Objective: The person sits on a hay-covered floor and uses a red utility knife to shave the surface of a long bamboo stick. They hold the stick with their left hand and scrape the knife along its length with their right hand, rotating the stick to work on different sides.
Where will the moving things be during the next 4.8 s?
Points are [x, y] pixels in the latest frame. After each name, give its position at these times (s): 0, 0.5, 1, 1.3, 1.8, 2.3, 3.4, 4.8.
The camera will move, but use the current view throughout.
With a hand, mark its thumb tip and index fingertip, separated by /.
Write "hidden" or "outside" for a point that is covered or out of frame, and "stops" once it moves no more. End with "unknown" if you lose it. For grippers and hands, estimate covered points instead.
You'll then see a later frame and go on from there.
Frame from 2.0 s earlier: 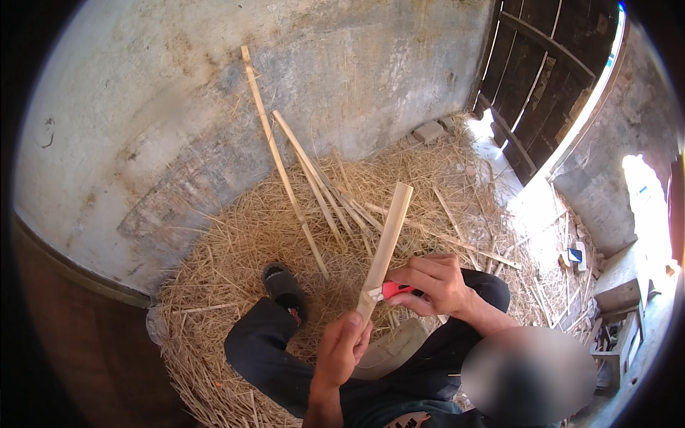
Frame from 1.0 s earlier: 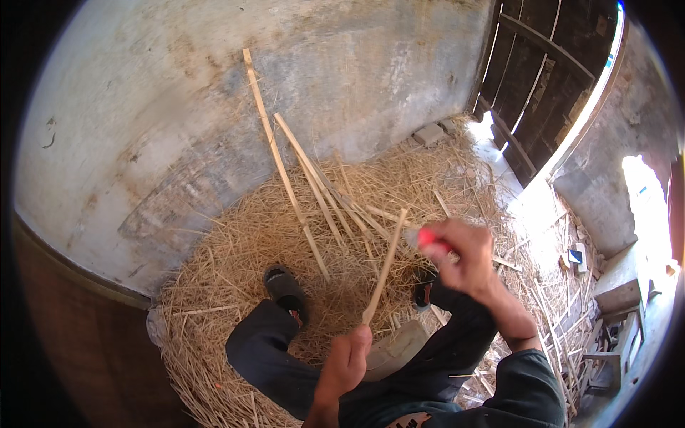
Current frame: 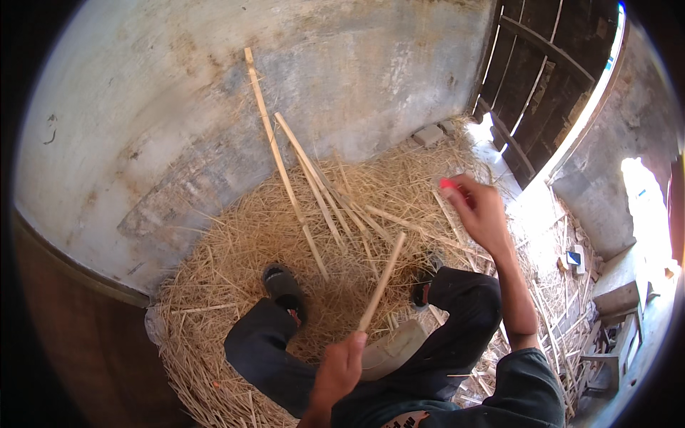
long split bamboo stick: [382, 284] [367, 295] [374, 296] [381, 284] [399, 268] [407, 275] [314, 167] [397, 161]
red utility knife: [452, 188] [417, 224] [429, 213] [444, 198] [445, 214] [469, 196] [496, 174] [385, 282]
left hand: [360, 334]/[360, 351] [340, 311]/[355, 352] [363, 348]/[362, 328] [359, 370]/[358, 352] [351, 369]/[367, 342] [360, 371]/[354, 334] [290, 323]/[288, 322] [352, 317]/[349, 320]
right hand: [446, 200]/[447, 187] [396, 232]/[380, 230] [401, 223]/[396, 230] [421, 198]/[412, 201] [419, 228]/[408, 217] [437, 197]/[448, 198] [508, 154]/[483, 152] [379, 295]/[379, 268]

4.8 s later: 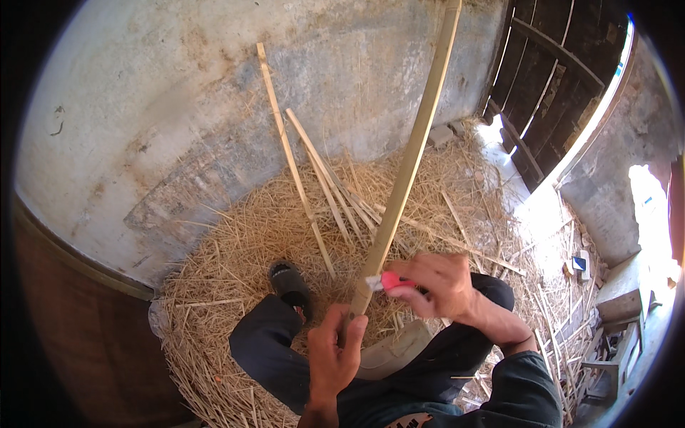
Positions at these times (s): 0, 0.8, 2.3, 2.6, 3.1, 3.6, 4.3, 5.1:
long split bamboo stick: [411, 160] [407, 165] [418, 172] [418, 175] [417, 172] [406, 196] [419, 174] [431, 218]
red utility knife: [396, 281] [393, 273] [390, 304] [397, 293] [400, 282] [462, 187] [397, 283] [470, 165]
left hand: [362, 316]/[358, 318] [354, 324]/[351, 329] [360, 335]/[353, 338] [359, 338]/[353, 343] [357, 340]/[350, 343] [340, 347]/[341, 356] [354, 337]/[354, 344] [346, 358]/[349, 369]
right hand: [389, 294]/[391, 267] [387, 287]/[389, 261] [383, 316]/[386, 290] [388, 307]/[392, 281] [394, 288]/[400, 265] [450, 195]/[450, 186] [390, 293]/[394, 272] [464, 167]/[466, 160]

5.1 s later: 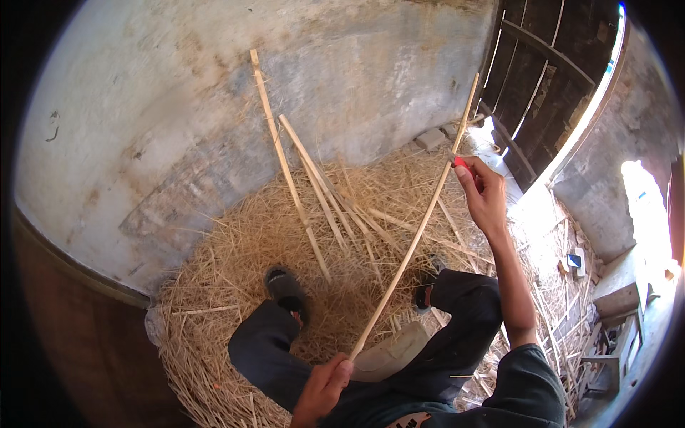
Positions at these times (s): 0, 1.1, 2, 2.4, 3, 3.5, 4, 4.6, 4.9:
long split bamboo stick: [425, 220] [406, 186] [401, 219] [404, 215] [397, 228] [397, 237] [404, 241] [363, 216] [399, 220]
red utility knife: [462, 167] [429, 217] [428, 206] [426, 207] [433, 201] [431, 205] [449, 199] [447, 196] [437, 214]
left hand: [345, 362]/[348, 373] [363, 312]/[363, 323] [361, 338]/[357, 351] [352, 332]/[353, 348] [364, 321]/[355, 329] [366, 324]/[356, 331] [359, 329]/[353, 339] [327, 322]/[348, 342] [352, 324]/[374, 340]
right hand: [456, 169]/[458, 162] [416, 229]/[411, 202] [417, 212]/[420, 191] [430, 202]/[411, 213] [422, 203]/[428, 187] [425, 210]/[426, 202] [427, 213]/[428, 210] [430, 203]/[430, 186] [418, 217]/[399, 218]

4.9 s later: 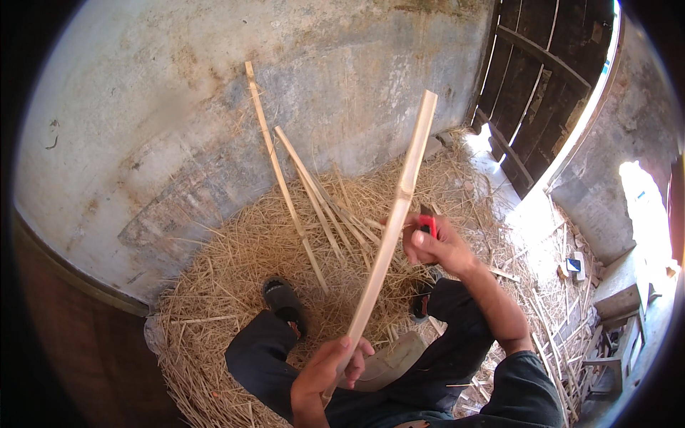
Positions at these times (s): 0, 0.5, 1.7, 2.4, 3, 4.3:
long split bamboo stick: [392, 232] [401, 248] [393, 161] [397, 161] [408, 187] [411, 233]
red utility knife: [428, 226] [438, 212] [372, 292] [378, 284] [414, 227] [459, 182]
left hand: [345, 335]/[368, 350] [349, 386]/[350, 383] [360, 310]/[356, 309] [358, 304]/[356, 308] [358, 324]/[355, 328] [337, 359]/[342, 361]
right hand: [409, 230]/[391, 230] [417, 209]/[413, 228] [370, 303]/[370, 281] [374, 296]/[376, 275] [407, 232]/[411, 217] [464, 165]/[446, 177]

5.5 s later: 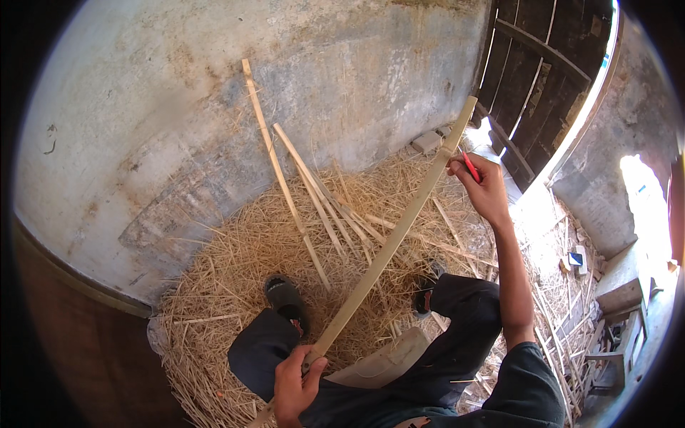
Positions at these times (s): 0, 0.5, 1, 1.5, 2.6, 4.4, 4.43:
long split bamboo stick: [398, 233] [401, 247] [370, 231] [377, 182] [414, 170] [414, 217] [414, 218]
red utility knife: [471, 167] [480, 168] [491, 155] [414, 252] [393, 291] [498, 149] [498, 147]
left hand: [325, 357]/[315, 350] [315, 365]/[313, 361] [304, 354]/[307, 356] [331, 329]/[344, 332] [363, 329]/[360, 329] [343, 360]/[351, 366] [344, 361]/[352, 366]
right hand: [454, 167]/[451, 164] [467, 177]/[467, 183] [477, 153]/[476, 142] [406, 260]/[406, 244] [388, 299]/[392, 278] [478, 145]/[484, 126] [478, 143]/[484, 122]

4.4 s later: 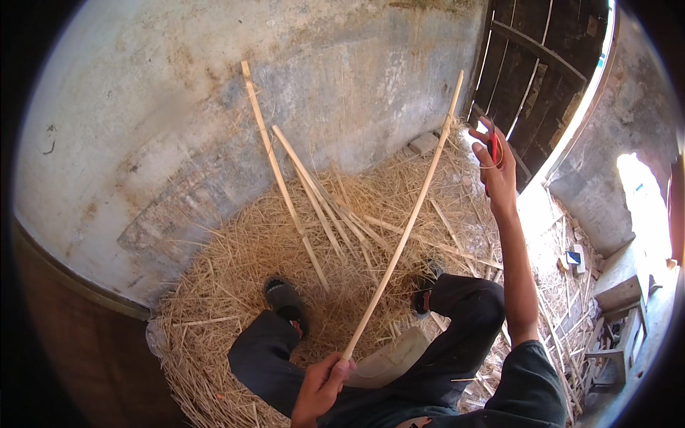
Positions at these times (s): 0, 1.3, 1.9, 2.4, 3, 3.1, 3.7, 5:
long split bamboo stick: [413, 217] [412, 228] [358, 214] [378, 183] [405, 181] [404, 182] [420, 186] [414, 178]
red utility knife: [495, 147] [479, 144] [463, 177] [446, 210] [383, 310] [383, 312] [415, 269] [398, 276]
left hand: [344, 360]/[353, 366] [340, 358]/[346, 364] [316, 349]/[325, 356] [336, 335]/[337, 336] [367, 333]/[351, 324] [369, 331]/[352, 322] [369, 338]/[363, 334] [357, 340]/[360, 347]
right hand: [476, 143]/[481, 122] [454, 143]/[456, 139] [477, 227]/[477, 219] [437, 216]/[437, 207] [378, 324]/[377, 298] [378, 325]/[376, 299] [403, 276]/[406, 259] [396, 277]/[403, 257]

